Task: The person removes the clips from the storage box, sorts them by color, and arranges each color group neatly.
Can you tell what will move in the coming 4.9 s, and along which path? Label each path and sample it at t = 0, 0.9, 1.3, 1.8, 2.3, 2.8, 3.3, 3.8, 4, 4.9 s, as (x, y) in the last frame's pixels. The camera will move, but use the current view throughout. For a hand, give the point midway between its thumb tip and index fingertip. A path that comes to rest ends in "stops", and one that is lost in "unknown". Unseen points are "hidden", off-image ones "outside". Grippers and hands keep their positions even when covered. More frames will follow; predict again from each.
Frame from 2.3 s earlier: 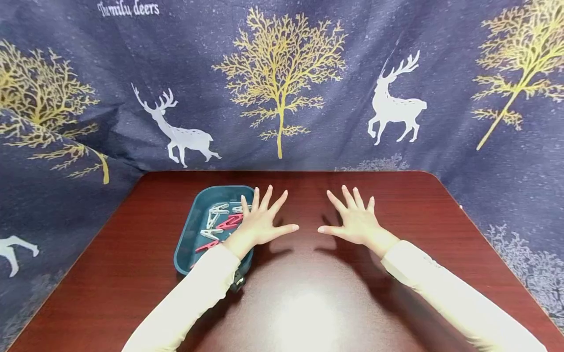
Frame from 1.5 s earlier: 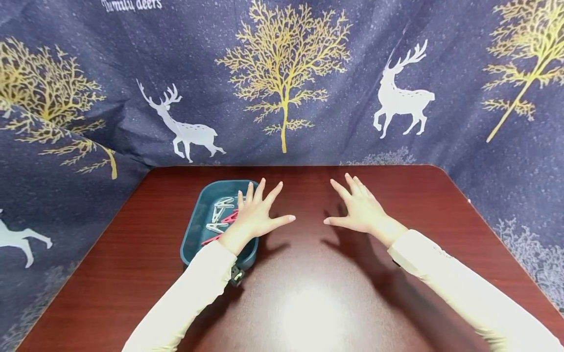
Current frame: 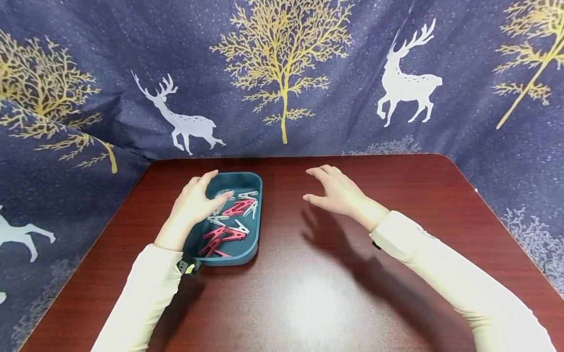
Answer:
white clothespin: (241, 227) (241, 227) (241, 227) (241, 227) (241, 227) (241, 227) hidden hidden hidden (232, 207)
left hand: (220, 182) (200, 187) (194, 190) (193, 195) (193, 199) (193, 204) stops
right hand: (305, 185) (264, 193) (250, 197) (240, 201) (231, 206) (229, 215) (232, 224) (232, 227) (231, 228) (230, 220)

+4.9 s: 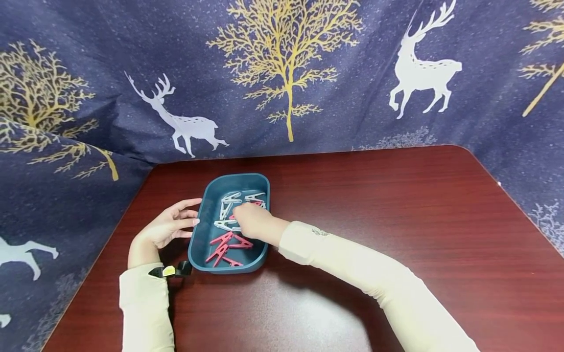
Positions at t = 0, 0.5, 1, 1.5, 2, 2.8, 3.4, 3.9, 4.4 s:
white clothespin: (237, 212) (240, 207) (252, 197) (270, 189) (285, 189) (298, 185) (304, 189) (304, 196) (307, 195)
right hand: (236, 226) (237, 212) (249, 198) (267, 189) (282, 187) (296, 186) (302, 189) (304, 195) (306, 195)

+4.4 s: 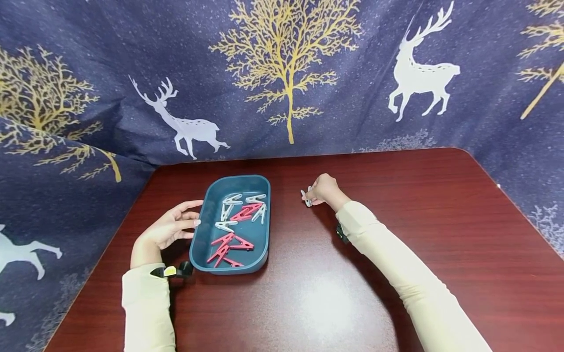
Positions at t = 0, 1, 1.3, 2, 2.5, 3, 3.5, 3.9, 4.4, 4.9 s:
right hand: (307, 196) (306, 193) (300, 189) (276, 184) (253, 188) (236, 198) (223, 212) (220, 221) (221, 228) (223, 229)

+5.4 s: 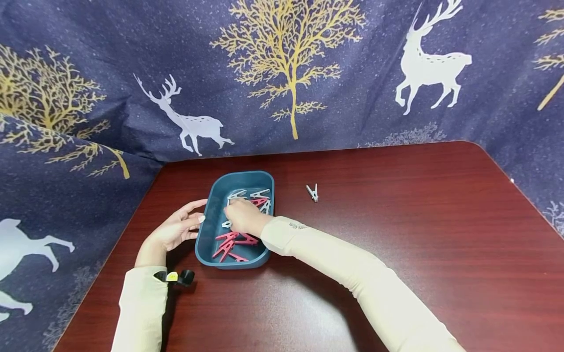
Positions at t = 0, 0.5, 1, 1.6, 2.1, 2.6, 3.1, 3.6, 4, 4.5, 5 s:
white clothespin: (227, 225) (228, 227) (228, 222) (235, 202) (247, 187) (263, 179) (283, 177) (300, 176) (312, 180) (323, 185) (326, 190)
right hand: (229, 225) (230, 226) (228, 222) (235, 202) (248, 186) (263, 179) (283, 175) (301, 175) (313, 178) (323, 183) (326, 189)

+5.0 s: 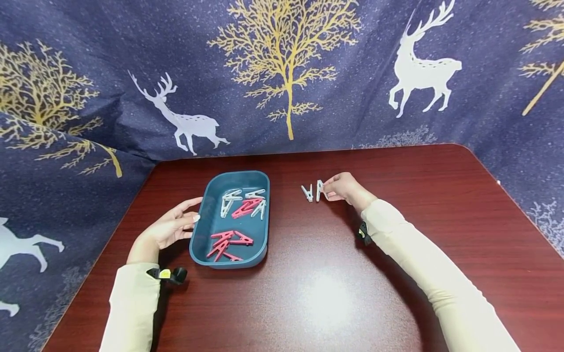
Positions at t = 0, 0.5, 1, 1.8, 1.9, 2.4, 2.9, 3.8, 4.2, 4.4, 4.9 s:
right hand: (321, 189) (322, 191) (323, 190) (307, 181) (304, 179) (285, 172) (263, 170) (238, 183) (228, 186) (224, 188) (223, 196)

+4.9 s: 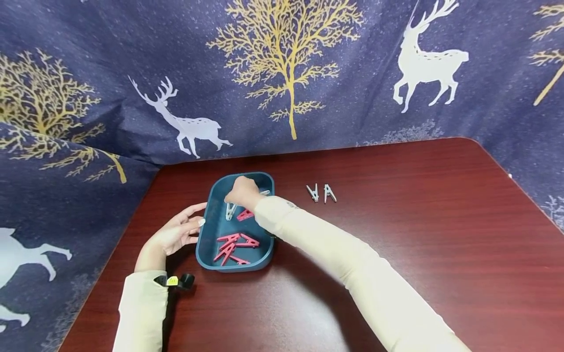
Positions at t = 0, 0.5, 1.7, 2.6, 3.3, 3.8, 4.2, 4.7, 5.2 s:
white clothespin: (231, 211) (231, 211) (231, 211) (229, 214) (229, 215) (229, 214) (229, 207) (233, 197) (235, 187)
right hand: (227, 198) (222, 206) (226, 218) (229, 213) (234, 215) (233, 214) (232, 208) (237, 200) (239, 190)

